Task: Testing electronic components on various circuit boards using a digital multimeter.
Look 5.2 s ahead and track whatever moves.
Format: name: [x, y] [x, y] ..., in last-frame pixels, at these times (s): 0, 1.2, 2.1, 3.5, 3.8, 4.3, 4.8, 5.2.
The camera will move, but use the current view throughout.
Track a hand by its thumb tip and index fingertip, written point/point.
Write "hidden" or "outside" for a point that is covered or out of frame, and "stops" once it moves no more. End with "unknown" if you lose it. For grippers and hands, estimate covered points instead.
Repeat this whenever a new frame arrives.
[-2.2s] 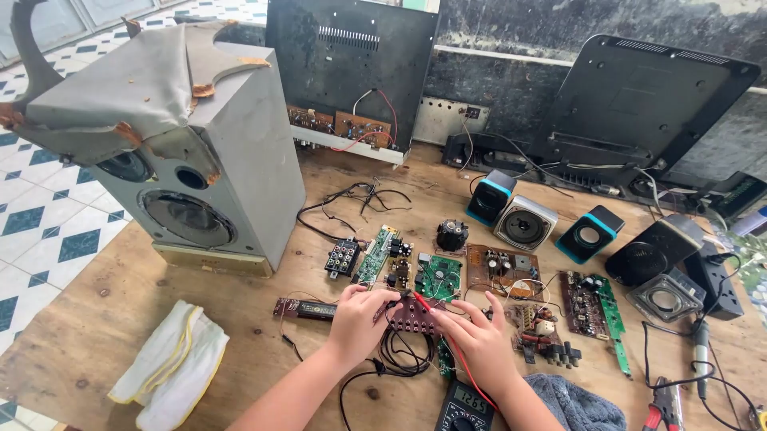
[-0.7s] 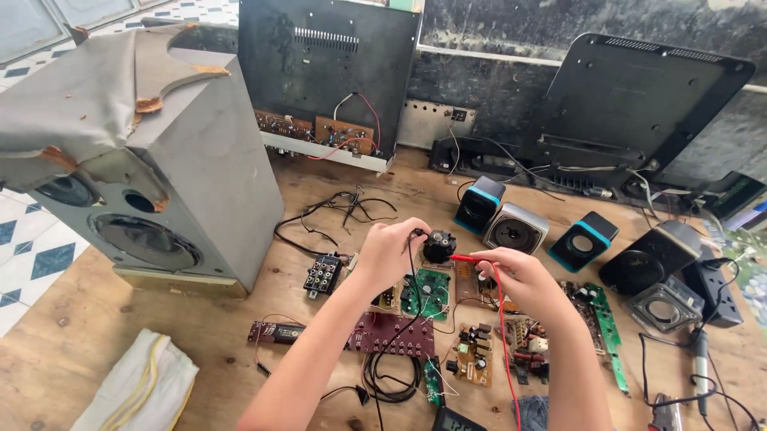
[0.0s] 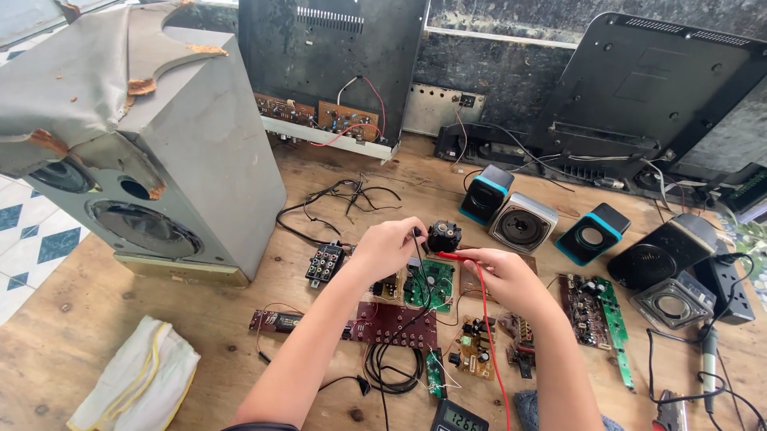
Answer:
red multimeter probe: [452, 256] [448, 258] [447, 259] [448, 265] [450, 263] [450, 261] [494, 251] [504, 253]
black multimeter probe: [417, 233] [416, 234] [415, 234] [416, 238] [422, 240] [423, 239] [427, 241] [456, 254]
left hand: [419, 240]/[419, 238] [417, 239]/[417, 238] [418, 241]/[418, 239] [415, 241]/[422, 241] [416, 243]/[426, 243] [418, 244]/[427, 243] [419, 243]/[429, 241] [453, 257]/[464, 251]
right hand: [466, 261]/[455, 255] [464, 265]/[453, 256] [463, 264]/[451, 256] [460, 275]/[452, 265] [466, 269]/[456, 261] [461, 269]/[455, 264] [515, 258]/[499, 250] [516, 260]/[502, 257]

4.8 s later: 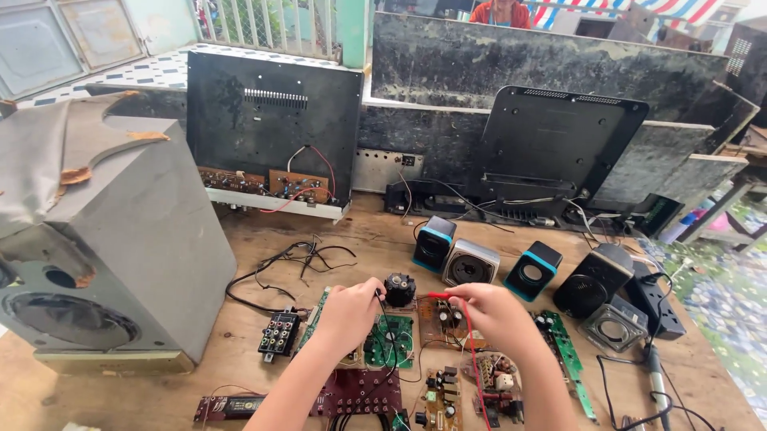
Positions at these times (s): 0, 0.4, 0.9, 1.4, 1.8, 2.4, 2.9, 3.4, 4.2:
red multimeter probe: [440, 296] [449, 297] [441, 299] [436, 300] [436, 299] [434, 300] [435, 300] [435, 298] [460, 292]
black multimeter probe: [379, 293] [407, 303] [413, 315] [415, 320] [418, 307] stops
left hand: [372, 297]/[381, 293] [403, 306]/[413, 299] [407, 316]/[420, 309] [412, 320]/[422, 316] [411, 320]/[420, 316] [411, 319]/[421, 316] [411, 320]/[422, 315] stops
right hand: [459, 300]/[444, 295] [459, 302]/[448, 301] [457, 303]/[440, 300] [454, 307]/[437, 301] [452, 306]/[437, 301] [454, 308]/[436, 305] [453, 309]/[436, 304] [449, 304]/[438, 302] [474, 296]/[462, 294]

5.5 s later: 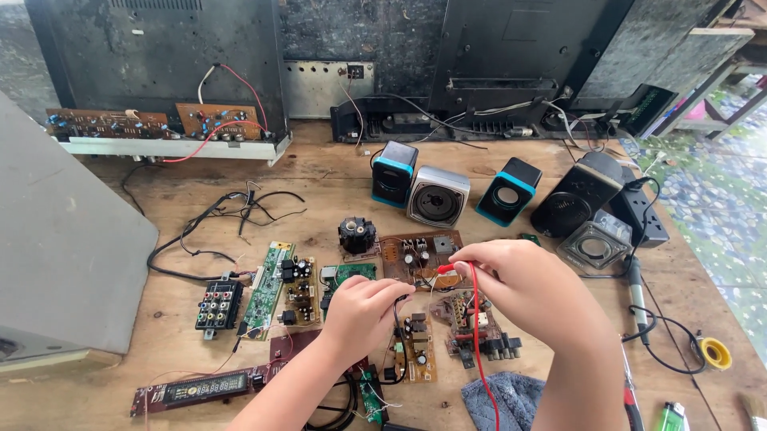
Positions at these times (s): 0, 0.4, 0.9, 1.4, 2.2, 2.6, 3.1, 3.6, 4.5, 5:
red multimeter probe: [447, 268] [473, 310] [478, 305] [456, 312] [455, 305] stops
black multimeter probe: [403, 296] [409, 297] [426, 320] [423, 325] [434, 307] stops
left hand: [406, 295]/[410, 293] [416, 300]/[421, 292] [434, 324]/[434, 318] [430, 326]/[436, 314] [435, 312]/[451, 288] [433, 309]/[444, 287] [436, 307]/[446, 288] [437, 310]/[445, 298] stops
right hand: [459, 264]/[451, 276] [492, 303]/[484, 323] [495, 297]/[488, 319] [484, 304]/[464, 324] [476, 295]/[464, 313] [472, 296]/[453, 311] [477, 290]/[456, 299] [483, 286]/[460, 299] [480, 291]/[462, 296] [476, 291]/[459, 300]

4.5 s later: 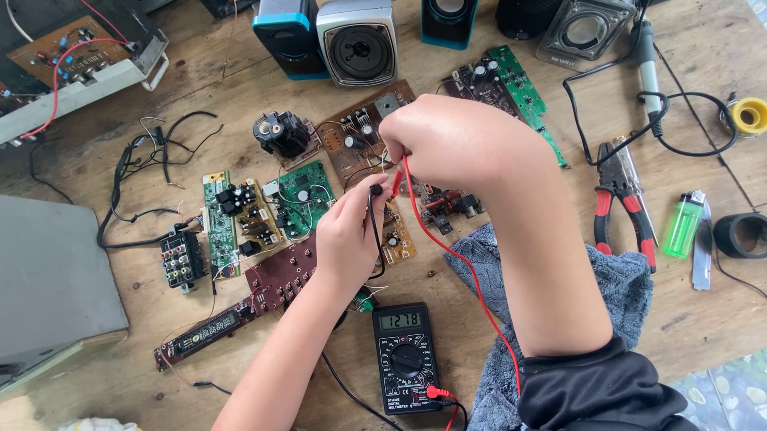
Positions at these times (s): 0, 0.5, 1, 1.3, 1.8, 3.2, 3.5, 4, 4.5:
red multimeter probe: [397, 182] [397, 182] [398, 184] [397, 182] [403, 171] stops
right hand: [422, 156]/[405, 169] [418, 158]/[403, 175] [419, 160]/[406, 178] [417, 157]/[404, 175] [419, 149]/[415, 160] [453, 143]/[427, 157] [446, 150]/[430, 158] stops

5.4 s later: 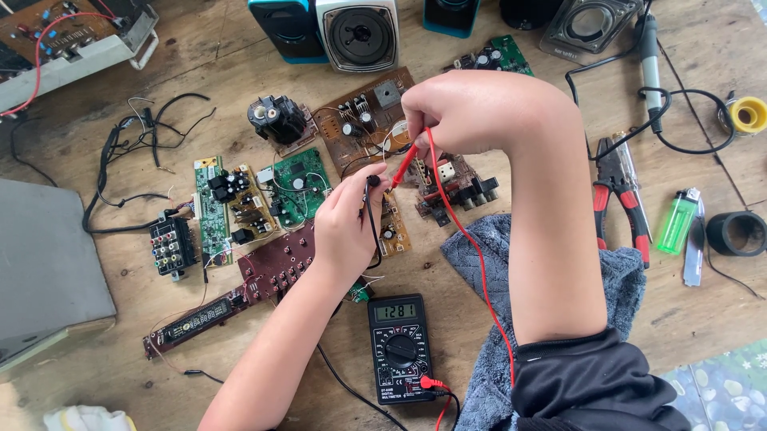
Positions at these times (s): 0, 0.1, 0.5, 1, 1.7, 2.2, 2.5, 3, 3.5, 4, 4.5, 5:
red multimeter probe: [406, 162] [407, 162] [406, 162] [407, 161] [406, 162] [406, 163] [405, 163] [406, 162] [404, 163] [397, 172] [444, 181] [450, 183]
black multimeter probe: [373, 181] [373, 181] [373, 181] [373, 181] [374, 181] [374, 181] [374, 181] [374, 181] [374, 180] [374, 189] [383, 212] [382, 210]
left hand: [380, 184]/[384, 169] [381, 184]/[383, 168] [379, 184]/[384, 168] [380, 184]/[384, 169] [379, 184]/[384, 168] [379, 184]/[384, 167] [380, 185]/[384, 168] [381, 184]/[385, 169] [381, 184]/[384, 166] [379, 191]/[384, 176] [398, 211]/[397, 203] [394, 210]/[391, 203]
right hand: [446, 136]/[429, 148] [449, 136]/[429, 148] [449, 136]/[428, 145] [453, 133]/[430, 145] [438, 140]/[428, 146] [449, 135]/[427, 147] [450, 134]/[428, 149] [445, 134]/[428, 146] [451, 132]/[422, 145] [401, 175]/[402, 182] [468, 176]/[471, 168] [468, 174]/[473, 173]

